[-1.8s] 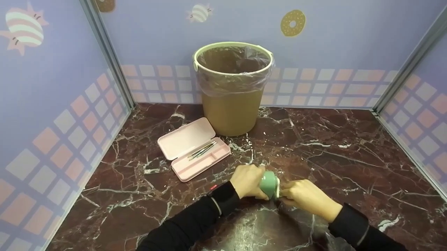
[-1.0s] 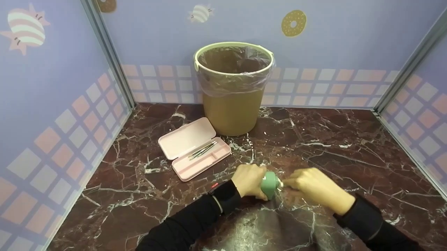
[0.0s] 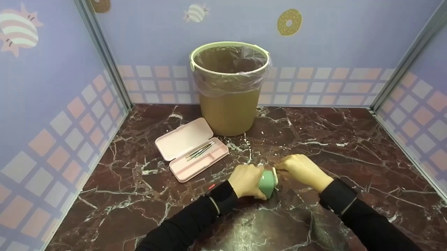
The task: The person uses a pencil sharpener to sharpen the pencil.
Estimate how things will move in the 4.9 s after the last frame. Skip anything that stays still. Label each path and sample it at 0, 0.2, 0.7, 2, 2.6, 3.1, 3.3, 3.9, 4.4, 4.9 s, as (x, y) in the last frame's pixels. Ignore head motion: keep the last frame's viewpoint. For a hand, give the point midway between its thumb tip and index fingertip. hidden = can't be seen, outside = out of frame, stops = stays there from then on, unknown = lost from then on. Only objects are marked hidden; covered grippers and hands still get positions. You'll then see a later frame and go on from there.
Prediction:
right hand: (274, 169) (276, 173) (276, 189) (280, 190) (277, 168) (275, 176) (278, 183) (275, 192) (279, 190) (278, 172)

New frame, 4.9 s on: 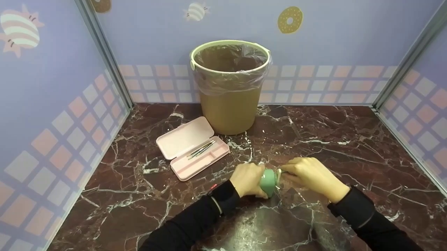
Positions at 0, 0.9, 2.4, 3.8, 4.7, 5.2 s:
right hand: (279, 170) (277, 174) (282, 190) (275, 168) (277, 187) (274, 179)

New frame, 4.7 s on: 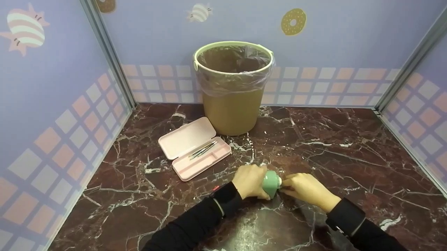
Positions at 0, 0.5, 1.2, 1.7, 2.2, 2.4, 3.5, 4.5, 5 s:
left hand: (262, 185) (262, 185) (264, 183) (266, 181) (252, 178) (247, 179) (244, 179) (242, 179) (241, 179)
right hand: (279, 188) (276, 180) (267, 181) stops

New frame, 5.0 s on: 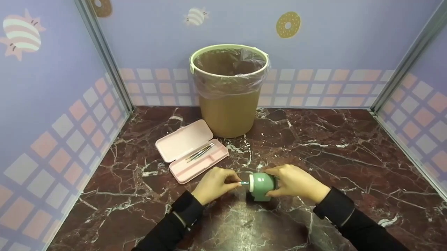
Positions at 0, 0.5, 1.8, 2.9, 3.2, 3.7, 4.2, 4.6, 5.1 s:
short teal pencil: (245, 183) (245, 183) (245, 184) (245, 184) (245, 183) (244, 184) (238, 183) (233, 180) (254, 165)
left hand: (238, 181) (237, 181) (236, 181) (234, 182) (233, 182) (232, 182) (225, 182) (221, 180) (243, 169)

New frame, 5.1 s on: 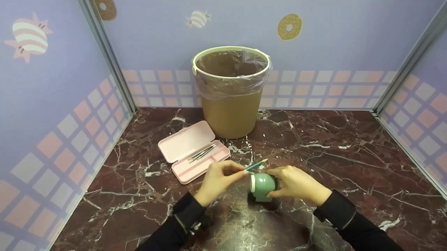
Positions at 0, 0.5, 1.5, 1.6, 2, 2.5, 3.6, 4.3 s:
short teal pencil: (256, 165) (264, 161) (267, 160) (267, 160) (264, 160) (270, 161) (267, 143) (217, 133)
left hand: (244, 169) (253, 166) (258, 166) (258, 166) (246, 169) (196, 165) (180, 173) (181, 173)
right hand: (262, 182) (263, 179) (263, 160) (262, 160) (261, 159) (267, 159) (262, 143) (218, 132)

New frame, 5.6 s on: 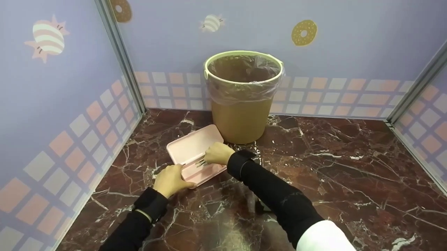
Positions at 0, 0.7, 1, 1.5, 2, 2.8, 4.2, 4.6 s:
green hand-crank pencil sharpener: (263, 205) (263, 205) (263, 205) (263, 205) (263, 205) (278, 200) (278, 196) (278, 185)
left hand: (188, 178) (187, 178) (187, 177) (187, 177) (187, 177) (188, 177) (222, 176) (253, 182)
right hand: (208, 158) (208, 157) (211, 153) (228, 151) (261, 163) (274, 189) (272, 184) (275, 174)

